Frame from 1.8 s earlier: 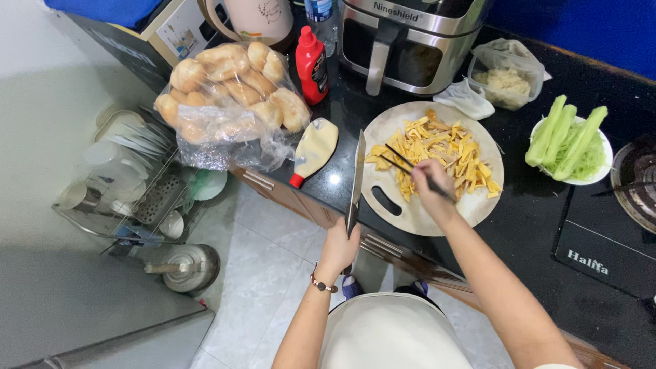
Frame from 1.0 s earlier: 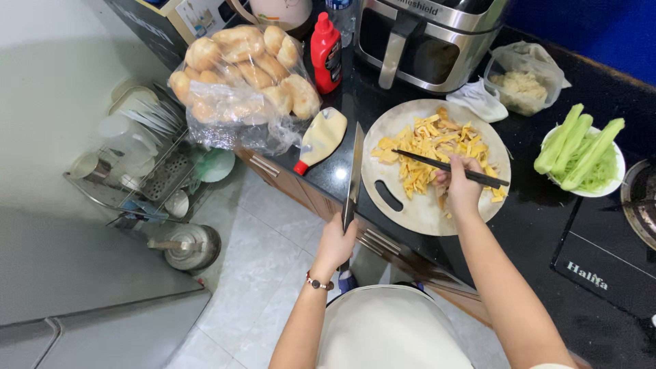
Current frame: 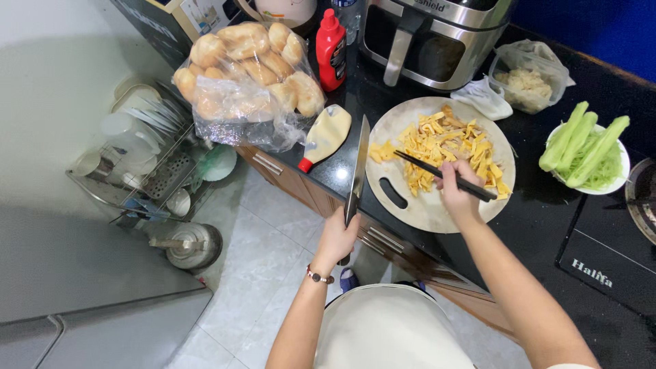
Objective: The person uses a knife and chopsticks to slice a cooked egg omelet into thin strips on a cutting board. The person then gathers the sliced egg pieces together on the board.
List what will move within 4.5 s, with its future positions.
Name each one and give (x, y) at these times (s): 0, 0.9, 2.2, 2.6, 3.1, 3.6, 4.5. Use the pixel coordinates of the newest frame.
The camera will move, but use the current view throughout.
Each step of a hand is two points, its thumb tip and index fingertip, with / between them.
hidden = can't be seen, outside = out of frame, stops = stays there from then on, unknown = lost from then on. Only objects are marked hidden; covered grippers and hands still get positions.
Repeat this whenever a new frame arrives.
kitchen knife with black handle: (358, 176) (366, 171) (360, 181) (362, 183) (377, 169) (389, 164) (385, 169)
pair of black chopsticks: (445, 175) (457, 181) (451, 159) (454, 153) (442, 140) (433, 145) (441, 158)
small piece of yellow omelet: (381, 152) (381, 152) (390, 156) (391, 151) (389, 144) stops
left hand: (359, 215)/(353, 221) (365, 206)/(361, 215) (364, 216)/(362, 224) (369, 217)/(367, 223) (384, 209)/(373, 214) (392, 203)/(380, 207) (385, 209)/(374, 211)
right hand: (445, 164)/(442, 174) (460, 165)/(450, 178) (447, 152)/(445, 157) (454, 138)/(451, 151) (432, 134)/(439, 142) (421, 145)/(429, 143) (440, 145)/(442, 157)

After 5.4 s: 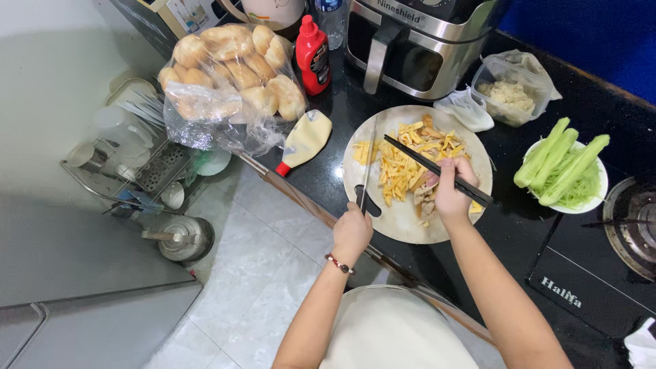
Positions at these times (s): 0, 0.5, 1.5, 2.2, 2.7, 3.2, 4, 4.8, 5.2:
kitchen knife with black handle: (367, 172) (366, 170) (368, 173) (391, 180) (384, 174) (380, 158) (356, 150) stops
pair of black chopsticks: (438, 170) (459, 183) (459, 187) (567, 216) (559, 207) (544, 210) (503, 257) (451, 223) (428, 236)
small piece of yellow omelet: (365, 153) (365, 153) (365, 153) (410, 151) (409, 149) hidden hidden hidden hidden
left hand: (367, 211)/(355, 212) (365, 208)/(355, 213) (366, 215)/(354, 216) (384, 227)/(372, 223) (376, 219)/(363, 216) (360, 195)/(349, 188) (344, 186)/(340, 171) (345, 204)/(338, 191) (346, 209)/(339, 194)
right hand: (447, 159)/(439, 168) (467, 173)/(457, 182) (468, 177)/(460, 185) (584, 210)/(568, 214) (572, 202)/(557, 205) (560, 210)/(545, 212) (521, 264)/(511, 265) (422, 243)/(428, 221) (426, 241)/(431, 217)

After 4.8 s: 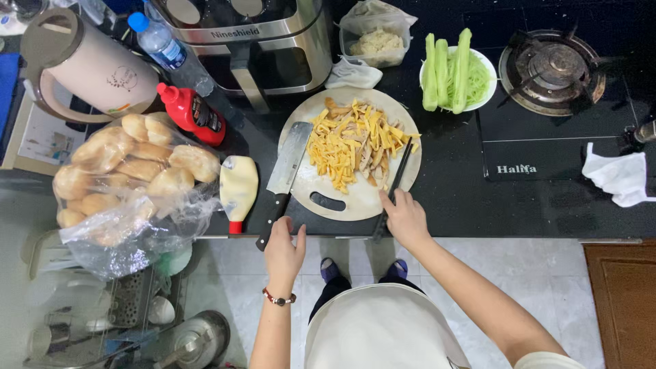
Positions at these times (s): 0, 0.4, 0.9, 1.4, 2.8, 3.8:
pair of black chopsticks: (395, 187) (383, 210) stops
clear plastic bag of bread rolls: (136, 191) (136, 191) (136, 191) (136, 191) (70, 229) (63, 202)
left hand: (304, 227)/(290, 220) (307, 231)/(293, 223) (304, 245)/(291, 240) (177, 274)/(140, 262) (144, 249)/(142, 235) (156, 245)/(161, 244)
right hand: (389, 213)/(381, 192) (390, 209)/(381, 188) (409, 170)/(407, 167) (347, 188)/(343, 184) (167, 244)/(172, 222) (186, 204)/(165, 179)

